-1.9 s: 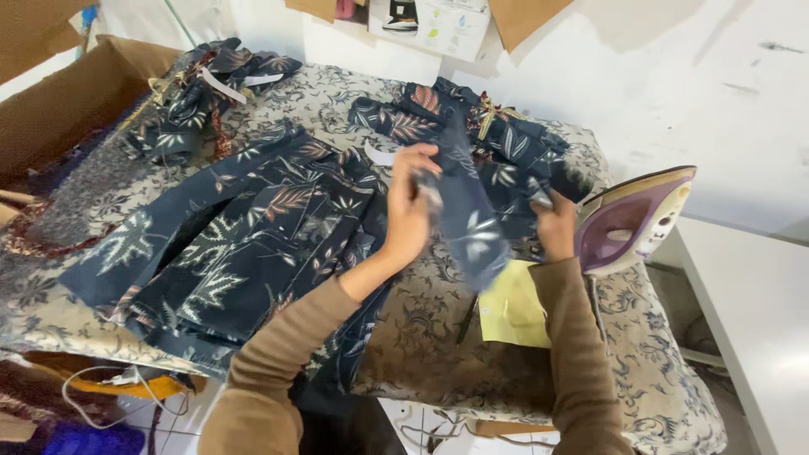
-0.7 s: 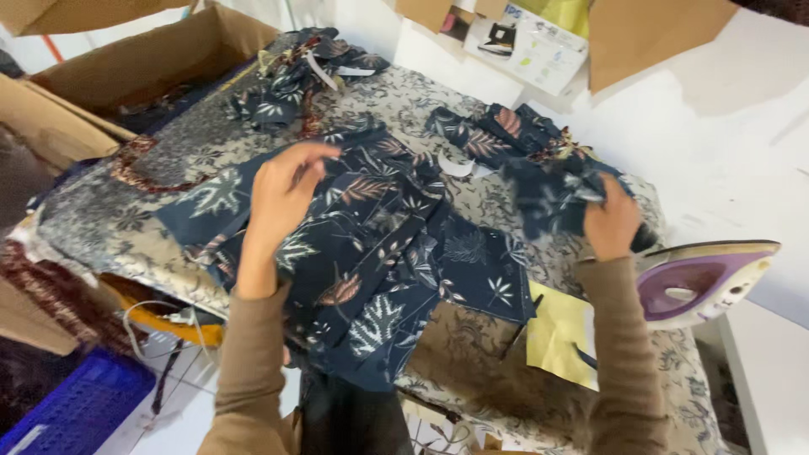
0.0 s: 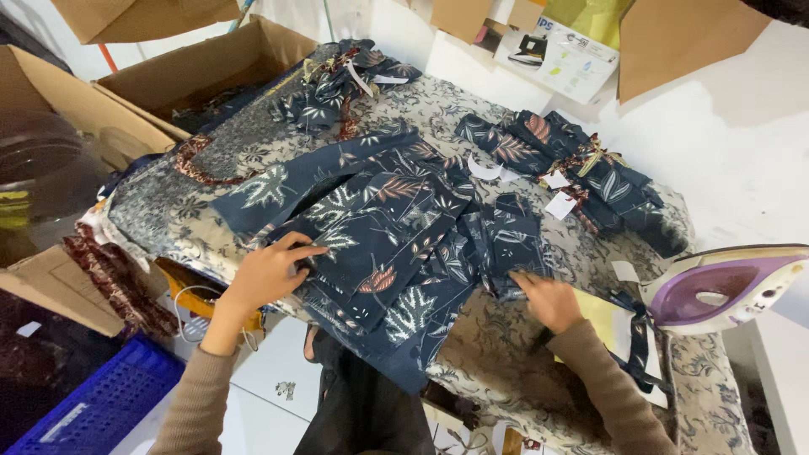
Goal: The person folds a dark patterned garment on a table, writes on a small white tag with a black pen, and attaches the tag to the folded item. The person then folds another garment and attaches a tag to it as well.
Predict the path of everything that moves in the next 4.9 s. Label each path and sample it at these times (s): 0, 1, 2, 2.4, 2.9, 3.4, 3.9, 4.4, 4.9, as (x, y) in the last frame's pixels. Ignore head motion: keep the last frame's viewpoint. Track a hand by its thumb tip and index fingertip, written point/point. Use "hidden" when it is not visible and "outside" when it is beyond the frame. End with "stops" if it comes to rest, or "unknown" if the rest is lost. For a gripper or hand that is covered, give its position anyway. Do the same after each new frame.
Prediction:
long navy fabric strips with pink leaf: (373, 217) (373, 220) (421, 218) (419, 215) (386, 204) (393, 197) (447, 128) (412, 197) (492, 127)
navy fabric strip with white leaves: hidden hidden hidden hidden hidden (336, 240) (368, 240) (361, 266) (409, 212)
large navy leaf-print garment panels: (341, 240) (319, 205) stops
small white paper tag: hidden hidden hidden hidden hidden hidden (308, 233) (376, 199) hidden
left hand: (306, 271)/(325, 250) (347, 235)/(341, 215) (311, 226)/(308, 211) (325, 253)/(309, 251) (371, 217)/(365, 205) (330, 224)/(323, 225) (338, 195)/(335, 179) (403, 154)/(399, 140) (383, 235)/(359, 223)
right hand: (533, 300)/(517, 273) (390, 234)/(385, 218) (475, 176)/(486, 183) (492, 162)/(506, 180) (385, 229)/(386, 209) (426, 171)/(416, 162) (489, 95)/(492, 79) (433, 192)/(435, 143) (523, 101)/(529, 77)

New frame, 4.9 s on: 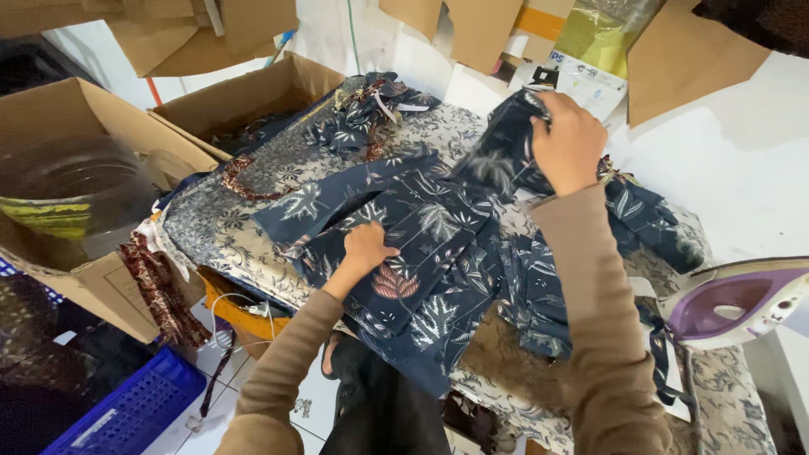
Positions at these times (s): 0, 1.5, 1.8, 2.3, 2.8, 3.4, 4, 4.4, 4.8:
long navy fabric strips with pink leaf: (503, 145) (434, 216) (434, 216) (434, 216) (434, 216) (434, 216) hidden hidden hidden
navy fabric strip with white leaves: (423, 227) (354, 224) (400, 246) (409, 244) (400, 276) hidden hidden hidden hidden
large navy leaf-print garment panels: (354, 221) (354, 221) (354, 221) (354, 221) (354, 221) (447, 244) (405, 228) (388, 224) (361, 213)
small white paper tag: hidden (313, 253) (354, 258) (360, 254) hidden hidden hidden hidden hidden
left hand: (398, 249)/(375, 238) (335, 226)/(338, 178) (373, 248)/(392, 198) (375, 243)/(394, 198) (376, 285)/(369, 250) (353, 255)/(352, 255) (323, 223)/(333, 230) (322, 226)/(329, 235) (321, 230)/(329, 237)
right hand: (532, 121)/(537, 100) (360, 320)/(354, 302) (357, 327)/(352, 307) (359, 326)/(354, 306) (440, 297)/(441, 290) (445, 284)/(449, 273) (434, 298)/(431, 285) (401, 297)/(384, 281) (407, 285)/(402, 282)

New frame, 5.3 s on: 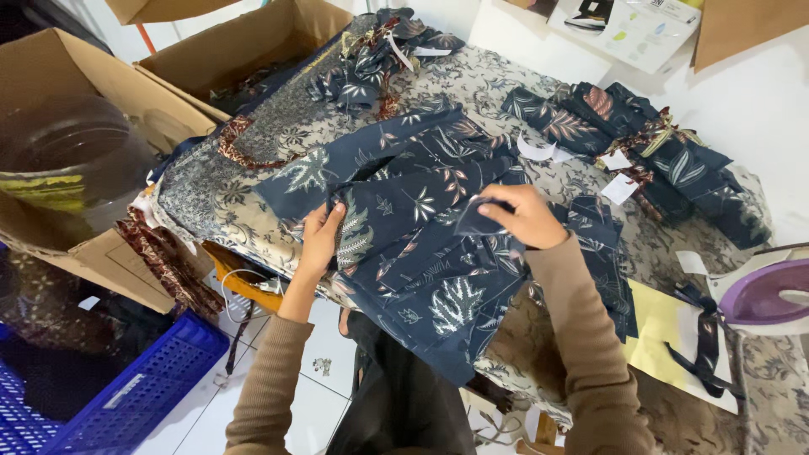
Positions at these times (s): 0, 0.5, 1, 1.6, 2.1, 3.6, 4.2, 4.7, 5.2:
large navy leaf-print garment panels: (398, 209) (398, 211) (398, 218) (413, 221) (413, 212) (403, 208) stops
small navy fabric piece: (480, 217) (484, 208) (714, 288) outside hidden (787, 434) stops
small navy fabric piece: hidden hidden hidden hidden hidden (477, 191) (408, 281) (403, 277) (403, 270)
left hand: (341, 206)/(348, 215) (339, 208)/(347, 215) (328, 223)/(325, 222) (338, 222)/(339, 221) (342, 219)/(348, 224) (343, 213)/(352, 219) (342, 214)/(348, 223) stops
right hand: (479, 211)/(476, 202) (490, 201)/(488, 193) (742, 299)/(745, 276) outside (729, 353)/(761, 315) (496, 184)/(496, 185) (414, 282)/(403, 257) (414, 264)/(418, 254) (418, 263)/(419, 244)

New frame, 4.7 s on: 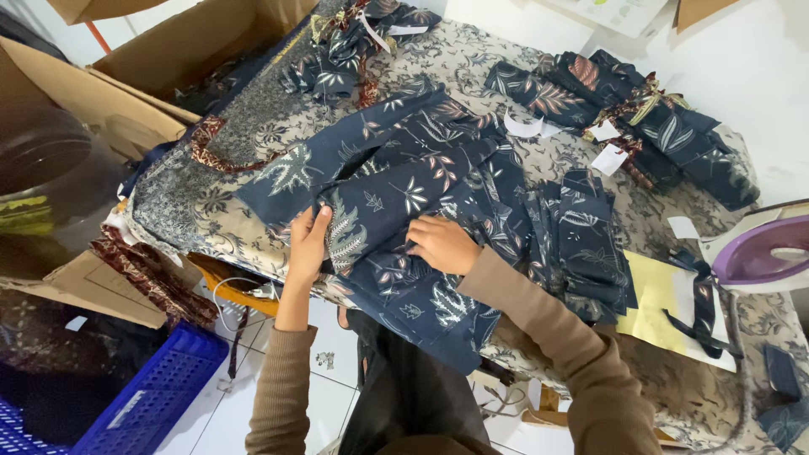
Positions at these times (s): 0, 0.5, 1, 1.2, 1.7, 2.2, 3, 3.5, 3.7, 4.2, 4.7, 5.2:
large navy leaf-print garment panels: (389, 200) (389, 197) (389, 197) (388, 198) (386, 198) (384, 197) (385, 197) (385, 198) (384, 197) (382, 201) (393, 215) (380, 231)
small navy fabric piece: (397, 268) (396, 260) (397, 261) (393, 252) (394, 267) (381, 268) (386, 272) (389, 262) (395, 264) (440, 188) (528, 148) (438, 182)
left hand: (328, 208)/(333, 218) (325, 207)/(331, 217) (325, 206)/(332, 218) (324, 208)/(333, 216) (322, 207)/(327, 217) (320, 207)/(330, 209) (321, 206)/(329, 212) (320, 206)/(327, 214) (320, 204)/(327, 213) (319, 207)/(329, 211) (365, 262)/(361, 251) (384, 303)/(401, 281)
right hand: (406, 254)/(410, 243) (411, 252)/(409, 232) (416, 254)/(419, 249) (417, 251)/(423, 250) (400, 275)/(406, 226) (383, 283)/(394, 266) (385, 260)/(391, 260) (397, 248)/(396, 238) (398, 249)/(390, 253) (452, 187)/(459, 162) (553, 133)/(574, 113) (434, 220)/(421, 212)

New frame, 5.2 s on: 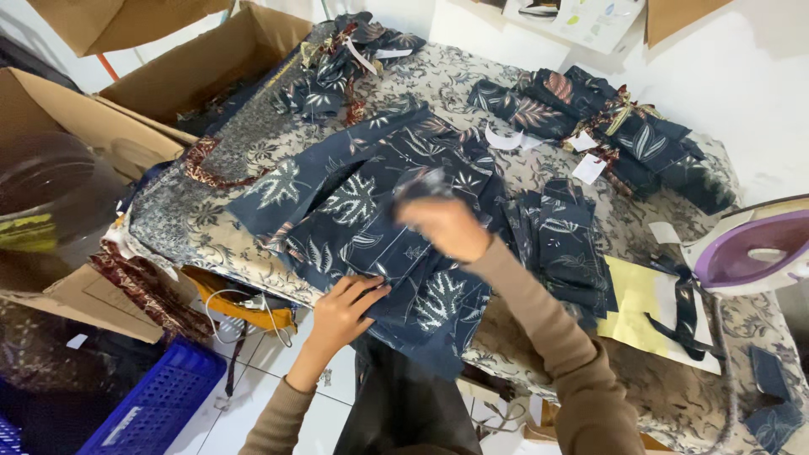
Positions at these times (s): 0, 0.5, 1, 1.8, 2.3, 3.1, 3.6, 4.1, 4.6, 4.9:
large navy leaf-print garment panels: (367, 240) (389, 259) (368, 209) (359, 208) (361, 208) (363, 212) (370, 219) (369, 214) stops
small navy fabric piece: (420, 192) (395, 227) hidden hidden hidden hidden hidden hidden hidden hidden
small navy fabric piece: (390, 271) (390, 271) (390, 271) (390, 271) (384, 271) (463, 208) (745, 360) (775, 393) stops
left hand: (371, 310)/(387, 287) (368, 293)/(378, 263) (312, 227)/(314, 225) (304, 227)/(307, 226) (306, 228)/(308, 225) (309, 230)/(314, 227) (315, 243)/(311, 240) (315, 239)/(309, 235) (311, 228)/(312, 223) (315, 227)/(319, 223)
right hand: (417, 228)/(405, 221) (417, 226)/(399, 210) (446, 240)/(458, 233) (436, 244)/(436, 221) (393, 269)/(396, 259) (469, 201)/(475, 192) (800, 342)/outside outside (545, 312)/(540, 270) (440, 251)/(431, 222)

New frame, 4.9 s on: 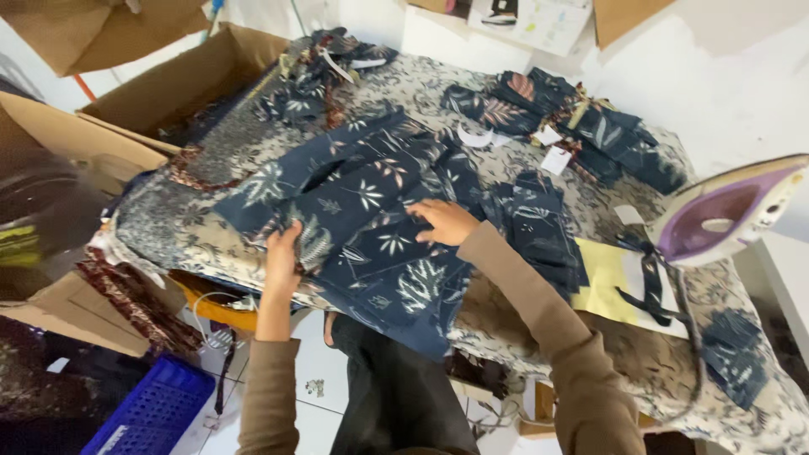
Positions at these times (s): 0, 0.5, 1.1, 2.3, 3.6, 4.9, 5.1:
large navy leaf-print garment panels: (346, 205) (344, 199) (334, 204) (338, 195) (356, 229) (351, 215) (351, 215)
long navy leaf-print fabric piece: (389, 245) (394, 231) (411, 175) (382, 240) (495, 165) (402, 216) (402, 216)
left hand: (297, 223)/(300, 219) (295, 221)/(302, 219) (285, 219)/(294, 220) (284, 217)/(292, 218) (353, 305)/(367, 267) (380, 239)/(392, 228) (436, 277)/(457, 266)
right hand: (419, 240)/(409, 214) (420, 205)/(416, 196) (453, 149)/(452, 137) (382, 257)/(370, 223) (511, 159)/(504, 141) (584, 186)/(589, 172) (634, 224)/(640, 216)

